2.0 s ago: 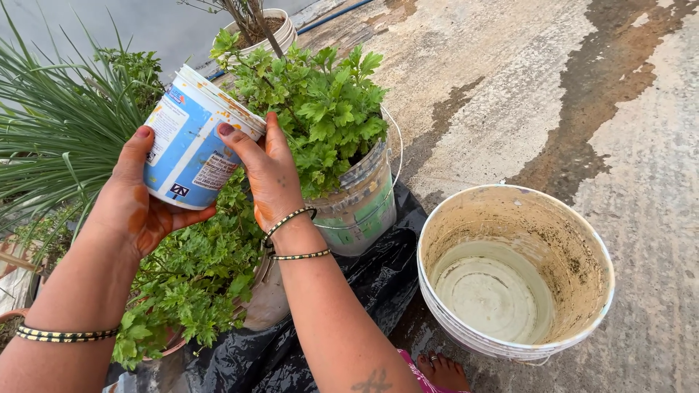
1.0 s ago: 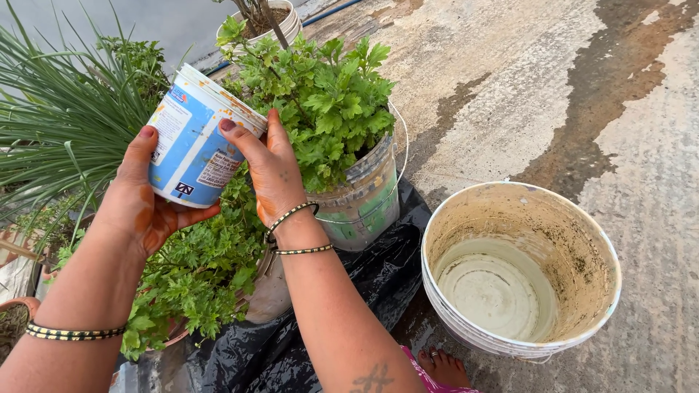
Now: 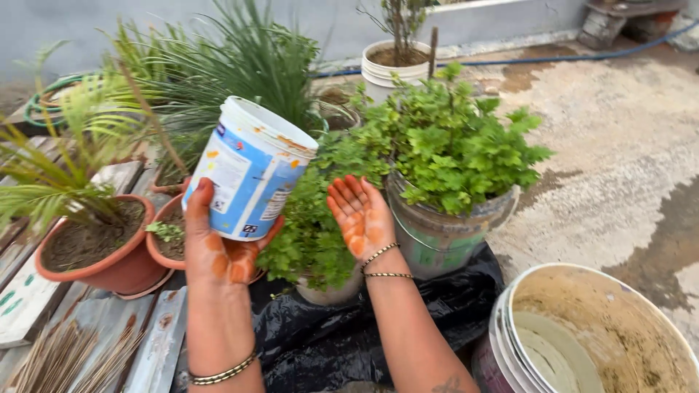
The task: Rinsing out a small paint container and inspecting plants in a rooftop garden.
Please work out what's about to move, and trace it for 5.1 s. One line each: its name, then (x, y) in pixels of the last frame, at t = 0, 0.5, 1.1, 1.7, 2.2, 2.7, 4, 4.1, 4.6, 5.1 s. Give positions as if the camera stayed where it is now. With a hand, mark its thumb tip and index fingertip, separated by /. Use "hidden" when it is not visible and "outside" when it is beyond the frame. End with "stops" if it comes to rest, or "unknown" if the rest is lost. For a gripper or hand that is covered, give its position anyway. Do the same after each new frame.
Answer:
small blue and white paint container: (247, 169) (196, 160) (179, 149) (190, 137) (187, 134) (203, 121) (276, 118) (280, 119) (267, 120) (232, 123)
left hand: (204, 183)/(217, 165) (175, 169)/(120, 162) (179, 155)/(103, 157) (212, 185)/(122, 155) (223, 172)/(110, 155) (244, 164)/(121, 139) (301, 167)/(217, 125) (305, 165)/(222, 125) (288, 166)/(204, 131) (256, 164)/(176, 130)
right hand: (366, 180)/(348, 179) (294, 151)/(282, 157) (260, 147)/(261, 160) (272, 104)/(256, 110) (267, 108)/(242, 120) (295, 98)/(277, 100) (367, 79)/(344, 104) (366, 86)/(348, 115) (359, 88)/(343, 102) (326, 95)/(306, 118)

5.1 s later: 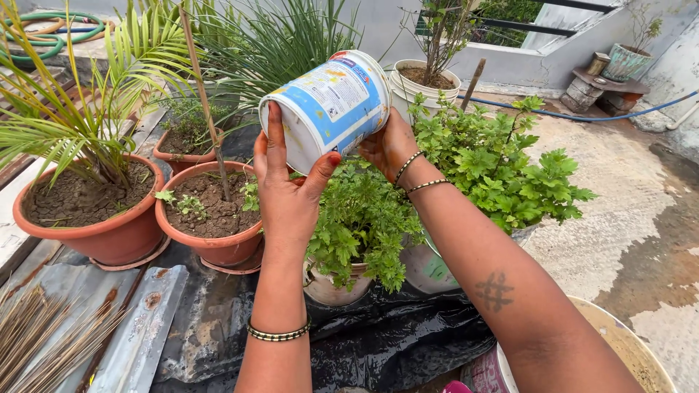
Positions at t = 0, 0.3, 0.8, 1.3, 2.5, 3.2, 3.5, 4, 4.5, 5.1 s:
small blue and white paint container: (327, 111) (320, 111) (326, 111) (352, 117) (383, 129) (320, 118) (302, 118) (314, 119) (345, 124) (356, 123)
left hand: (338, 156)/(268, 105) (331, 155)/(267, 104) (336, 157)/(268, 104) (357, 164)/(293, 112) (390, 170)/(333, 122) (324, 151)/(266, 106) (308, 150)/(247, 106) (315, 152)/(259, 106) (347, 159)/(293, 112) (356, 160)/(301, 109)
right hand: (384, 103)/(360, 120) (380, 104)/(358, 114) (389, 100)/(356, 111) (414, 98)/(378, 119) (437, 123)/(405, 128) (385, 106)/(356, 124) (371, 103)/(340, 121) (383, 107)/(354, 125) (407, 119)/(378, 135) (417, 119)/(387, 124)

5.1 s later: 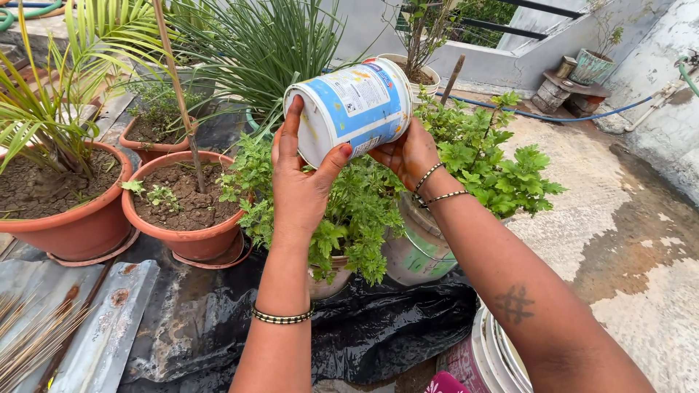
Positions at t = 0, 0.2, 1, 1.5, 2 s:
small blue and white paint container: (349, 112) (336, 111) (268, 112) (266, 107) (318, 118)
left hand: (348, 149)/(296, 96) (336, 148)/(283, 95) (255, 133)/(207, 90) (248, 134)/(202, 87) (308, 144)/(261, 94)
right hand: (407, 113)/(377, 117) (394, 112)/(367, 118) (340, 119)/(311, 132) (341, 111)/(313, 122) (379, 123)/(353, 133)

